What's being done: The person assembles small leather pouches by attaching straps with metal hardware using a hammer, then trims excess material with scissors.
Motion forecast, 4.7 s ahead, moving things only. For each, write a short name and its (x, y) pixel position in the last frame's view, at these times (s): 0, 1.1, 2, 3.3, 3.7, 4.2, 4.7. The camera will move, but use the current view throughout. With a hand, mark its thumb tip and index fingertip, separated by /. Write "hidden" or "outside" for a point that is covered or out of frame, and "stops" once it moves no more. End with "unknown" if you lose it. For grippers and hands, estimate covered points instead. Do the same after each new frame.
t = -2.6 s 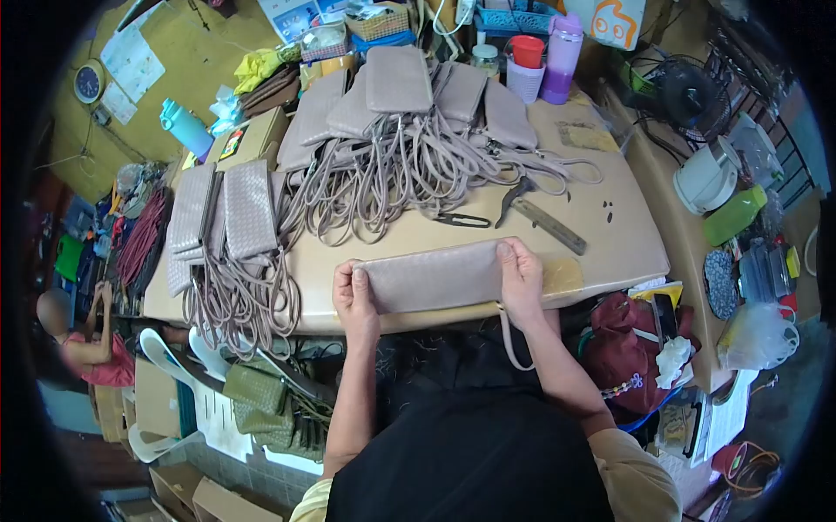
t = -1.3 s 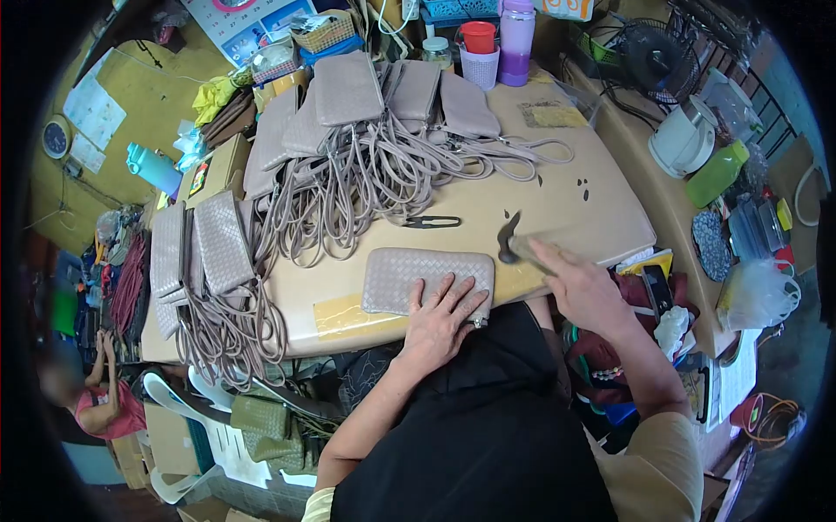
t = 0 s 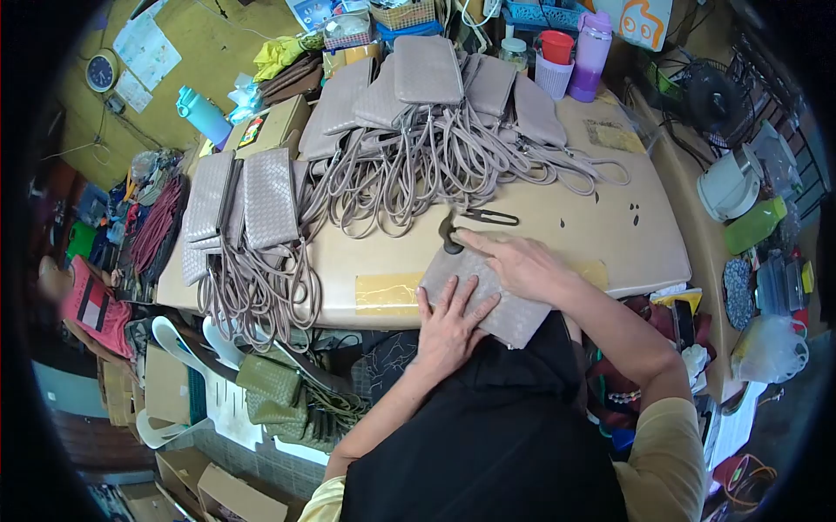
taupe woven leather pouch with strap: (483, 295) (514, 278) (460, 277) (487, 263) (501, 270) (464, 302) (239, 195)
wooden-handled hammer: (478, 244) (588, 278) (534, 253) (577, 270) (587, 225) (576, 229) (576, 229)
left hand: (483, 333)/(496, 296) (425, 270)/(409, 263) (460, 319)/(476, 284) (503, 321)/(477, 248) (438, 313)/(439, 263) (427, 311)/(416, 280) (302, 226)/(280, 202)
right hand: (488, 258)/(464, 231) (601, 307)/(589, 270) (547, 289)/(534, 244) (586, 291)/(572, 254) (593, 252)/(580, 223) (536, 285)/(535, 265) (514, 250)/(511, 234)

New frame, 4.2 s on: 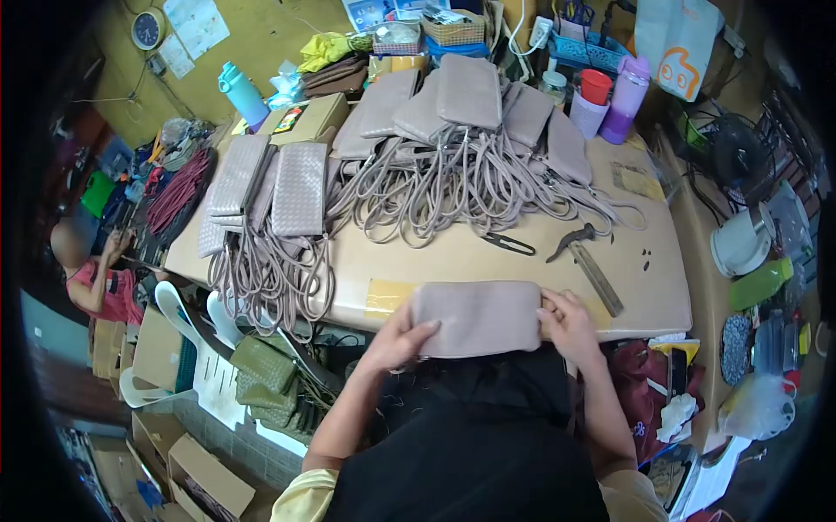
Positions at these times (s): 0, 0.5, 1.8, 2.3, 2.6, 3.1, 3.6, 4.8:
taupe woven leather pouch with strap: (477, 318) (283, 181) (294, 166) (294, 166) (294, 166) (294, 166) (292, 194) (286, 191)
black thread snips: (508, 244) (508, 244) (494, 254) (493, 253) (491, 253) (491, 254) hidden (518, 288)
left hand: (435, 324)/(430, 292) (326, 222)/(309, 194) (341, 197)/(331, 191) (350, 185)/(333, 176) (374, 157)/(372, 150) (352, 201)/(345, 213) (343, 230)/(324, 191) (357, 173)/(369, 133)
right hand: (543, 314)/(544, 295) (527, 278)/(527, 262) (500, 250)/(500, 251) (500, 249)/(500, 249) (499, 250)/(499, 251) (501, 249)/(501, 249) (362, 219)/(351, 210) (520, 290)/(510, 276)

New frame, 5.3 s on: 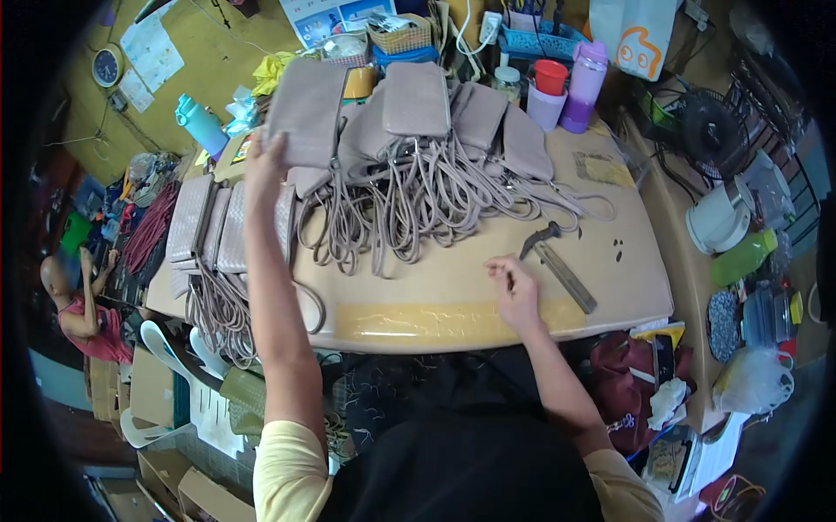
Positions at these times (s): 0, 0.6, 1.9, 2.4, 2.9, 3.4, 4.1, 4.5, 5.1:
taupe woven leather pouch with strap: (306, 114) (452, 298) (459, 301) (424, 304) (421, 310) (473, 292) (472, 306) (392, 339) (423, 330)
black thread snips: (509, 279) hidden (467, 347) (483, 309) (489, 315) (489, 304) (491, 314) (493, 315) (517, 331)
left hand: (280, 132)/(276, 128) (406, 271)/(406, 254) (417, 339)/(419, 326) (441, 330)/(433, 275) (462, 304)/(463, 287) (427, 291)/(428, 288) (462, 321)/(457, 318) (460, 298)/(458, 293) (458, 342)/(463, 301)
right hand: (495, 277)/(488, 268) (474, 332)/(472, 315) (452, 348)/(452, 315) (440, 317)/(449, 288) (461, 321)/(460, 296) (477, 307)/(484, 275) (502, 329)/(505, 306) (460, 322)/(460, 318) (504, 345)/(501, 319)

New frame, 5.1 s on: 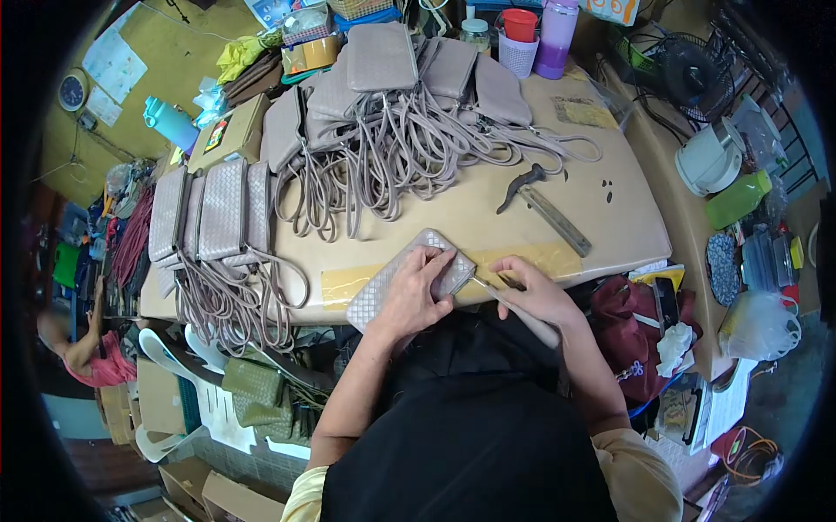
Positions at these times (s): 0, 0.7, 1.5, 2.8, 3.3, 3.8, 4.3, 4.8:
taupe woven leather pouch with strap: (408, 284) (411, 288) (410, 285) (468, 279) (442, 255) (455, 264) (440, 312) (430, 304)
black thread snips: (511, 281) (486, 272) (488, 278) (499, 249) (501, 245) (510, 249) (466, 242) (460, 260)
left hand: (450, 297)/(450, 253) (424, 245)/(426, 255) (448, 266)/(446, 266) (432, 268)/(428, 270) (438, 266)/(410, 240) (462, 318)/(436, 242) (422, 287)/(401, 236) (417, 262)/(409, 234)
right hand: (498, 296)/(492, 270) (471, 278)/(477, 270) (486, 288)/(492, 271) (490, 250)/(491, 225) (474, 249)/(477, 223) (475, 267)/(479, 226) (456, 252)/(456, 229) (440, 262)/(441, 230)

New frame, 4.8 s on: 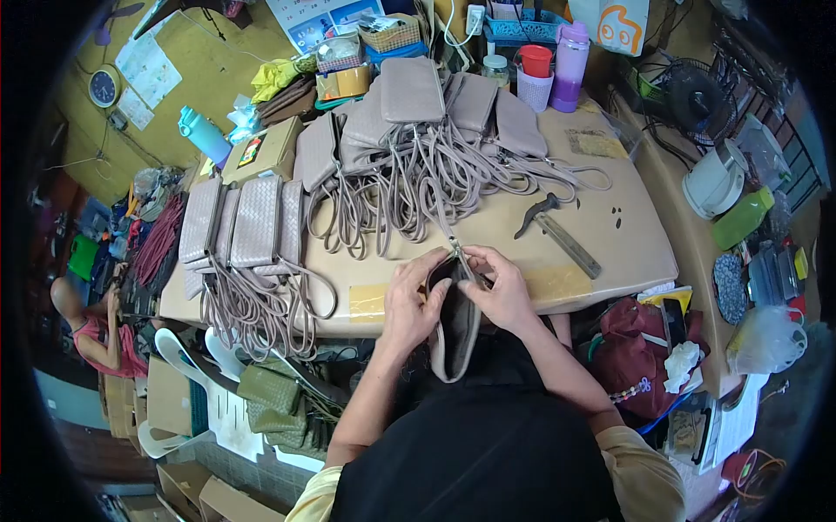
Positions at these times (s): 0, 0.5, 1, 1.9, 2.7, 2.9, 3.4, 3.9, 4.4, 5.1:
taupe woven leather pouch with strap: (452, 317) (464, 339) (473, 336) (476, 337) (470, 332) (467, 331) (470, 337) (472, 329) (447, 327) (450, 274)
black thread snips: (481, 278) (481, 289) (494, 270) (478, 286) (495, 274) (490, 279) (475, 293) (486, 279) (459, 259) (459, 221)
left hand: (442, 278)/(436, 253) (441, 297)/(443, 290) (461, 303)/(461, 287) (458, 284)/(453, 283) (451, 291)/(454, 282) (452, 281)/(449, 279) (456, 286)/(450, 286) (435, 272)/(431, 275) (429, 241)/(426, 252) (443, 215)/(439, 222)
right hand: (463, 280)/(464, 251) (475, 292)/(465, 283) (476, 282)/(470, 280) (484, 297)/(487, 284) (476, 284)/(478, 287) (481, 283)/(489, 270) (473, 298)/(476, 286) (468, 288)/(474, 260) (462, 274)/(463, 249) (459, 236)/(457, 216)

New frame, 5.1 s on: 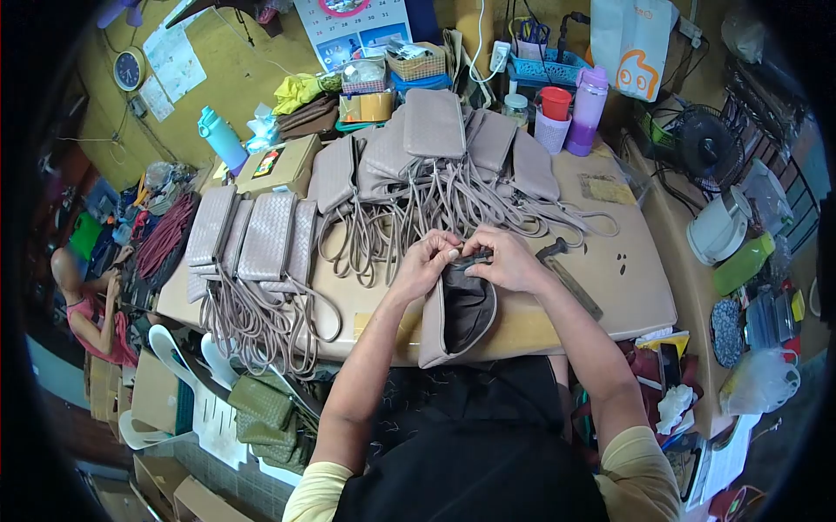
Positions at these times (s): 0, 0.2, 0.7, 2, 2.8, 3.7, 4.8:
taupe woven leather pouch with strap: (457, 311) (457, 311) (460, 320) (460, 321) (470, 340) (485, 317) (464, 329)
black thread snips: (472, 260) (472, 261) (479, 270) (509, 283) (491, 312) (569, 288) (531, 285)
left hand: (455, 252)/(451, 258) (457, 253)/(452, 260) (364, 260)/(387, 269) (448, 301)/(416, 253) (465, 307)/(455, 314) (435, 305)/(420, 312) (453, 335)/(468, 298)
right hand: (470, 275)/(470, 255) (473, 274)/(474, 257) (467, 293)/(471, 279) (477, 306)/(479, 281) (477, 323)/(479, 307) (546, 288)/(545, 278) (489, 292)/(493, 287)

